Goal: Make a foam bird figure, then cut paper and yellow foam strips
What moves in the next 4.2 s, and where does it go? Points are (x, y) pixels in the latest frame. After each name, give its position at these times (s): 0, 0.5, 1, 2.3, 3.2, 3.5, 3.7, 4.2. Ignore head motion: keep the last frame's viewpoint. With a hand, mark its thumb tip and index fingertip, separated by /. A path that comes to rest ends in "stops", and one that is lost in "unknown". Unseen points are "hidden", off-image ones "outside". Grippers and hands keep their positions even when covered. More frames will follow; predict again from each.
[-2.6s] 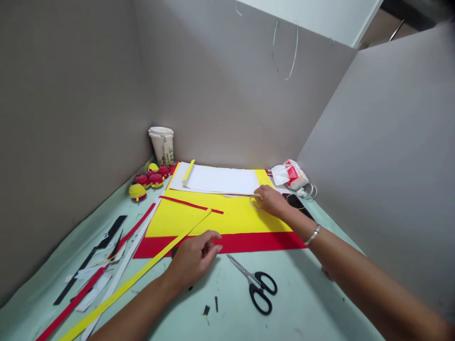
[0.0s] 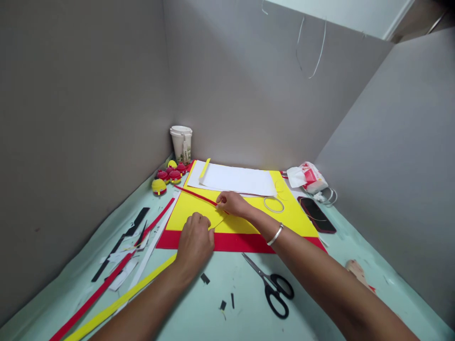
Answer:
black-handled scissors: (268, 280) (268, 280) (268, 280) (266, 307) (252, 309) (235, 309) (254, 308) (257, 337)
short red foam strip: (197, 195) (173, 200) (142, 238) stops
right hand: (215, 205)/(216, 202) (169, 199)/(172, 197) (191, 296)/(188, 280) (278, 331)/(263, 310) (261, 327)/(247, 309) (247, 318)/(236, 307) (267, 324)/(255, 310) outside/(250, 337)

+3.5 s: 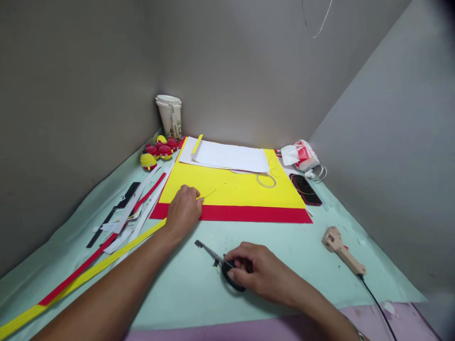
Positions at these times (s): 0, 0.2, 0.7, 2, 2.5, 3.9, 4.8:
black-handled scissors: (223, 263) (240, 262) (243, 284) (254, 238) (292, 218) (279, 216) (258, 228)
left hand: (201, 198)/(199, 197) (201, 199)/(199, 198) (201, 198)/(199, 198) (238, 218)/(236, 230) (219, 191)/(216, 205) (218, 206)/(212, 213) (205, 271)/(213, 265)
right hand: (235, 272)/(225, 264) (252, 276)/(242, 266) (251, 314)/(237, 287) (266, 240)/(257, 243) (315, 219)/(311, 247) (270, 213)/(267, 218) (252, 227)/(249, 231)

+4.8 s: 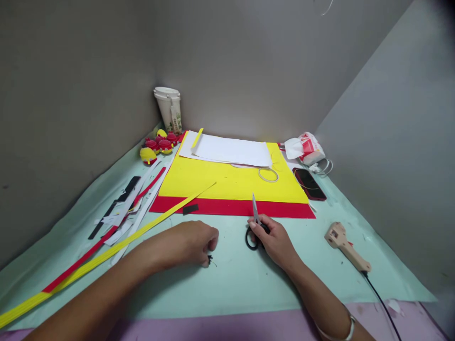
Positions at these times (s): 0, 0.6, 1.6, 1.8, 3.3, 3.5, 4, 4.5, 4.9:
left hand: (203, 265)/(211, 258) (198, 248)/(203, 254) (198, 213)/(194, 210) (268, 297)/(255, 296) (244, 233)/(240, 235) (243, 235)/(240, 238) (240, 236)/(238, 240) stops
right hand: (252, 222)/(248, 225) (251, 222)/(248, 225) (253, 220)/(251, 225) (253, 219)/(253, 225) (254, 220)/(254, 218) (287, 229)/(286, 225) (350, 251)/(352, 255) (355, 246)/(356, 242) (254, 236)/(251, 232)

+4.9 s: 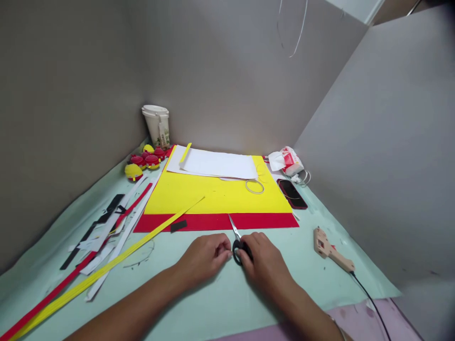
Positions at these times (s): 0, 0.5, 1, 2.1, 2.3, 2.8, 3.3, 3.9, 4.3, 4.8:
black-handled scissors: (238, 239) (276, 221) (276, 217) hidden hidden (274, 222) stops
long yellow foam strip: (117, 259) (117, 259) (95, 276) (204, 254) (201, 251) (203, 247) (204, 246) (204, 252) (198, 253) (198, 252)
white paper sheet with yellow edge: (218, 164) (218, 164) (218, 164) (218, 164) (215, 163) (210, 152) (216, 151) (221, 193) (234, 220) (236, 240)
left hand: (229, 254)/(227, 257) (230, 253)/(228, 258) (187, 207)/(185, 204) (202, 206)/(200, 209) (201, 206)/(198, 211) (202, 208)/(199, 214) (204, 208)/(201, 215) (185, 201)/(190, 208) (195, 203)/(193, 213) (194, 203)/(192, 213)
right hand: (243, 251)/(241, 248) (276, 228)/(275, 223) (270, 213)/(270, 211) (227, 183)/(227, 176) (223, 184)/(223, 177) (227, 163)/(228, 156) (234, 152)/(232, 148) (246, 218)/(230, 203) (216, 269)/(208, 263) (222, 229)/(220, 211)

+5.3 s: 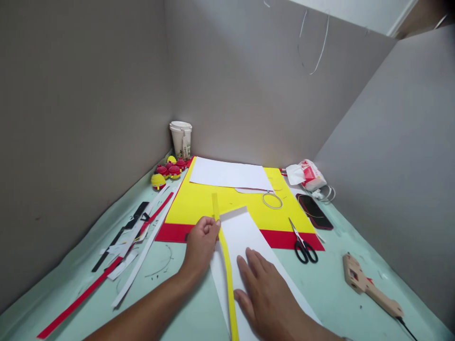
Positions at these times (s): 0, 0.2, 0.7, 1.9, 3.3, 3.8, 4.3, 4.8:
long yellow foam strip: (228, 268) (227, 272) (223, 277) (244, 276) (245, 288) (239, 286) (236, 283) (238, 290)
white paper sheet with yellow edge: (252, 260) (255, 265) (260, 285) (258, 280) (265, 283) stops
left hand: (222, 220)/(218, 231) (227, 227)/(223, 236) (221, 228)/(219, 234) (234, 251)/(225, 227) (222, 251)/(220, 233) (219, 254)/(223, 243) (215, 249)/(224, 239) (210, 238)/(214, 224)
right hand: (239, 291)/(238, 260) (244, 307)/(241, 273) (228, 244)/(229, 252) (242, 234)/(242, 251) (228, 241)/(220, 234) (226, 247)/(219, 239) (224, 250)/(214, 235) (229, 244)/(216, 233)

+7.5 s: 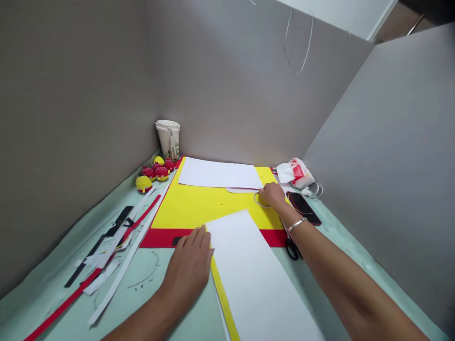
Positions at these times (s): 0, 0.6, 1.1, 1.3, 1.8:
long yellow foam strip: (219, 286) (218, 286) (220, 291) (223, 299) (225, 308)
light blue pencil: hidden hidden hidden (303, 192) (260, 320)

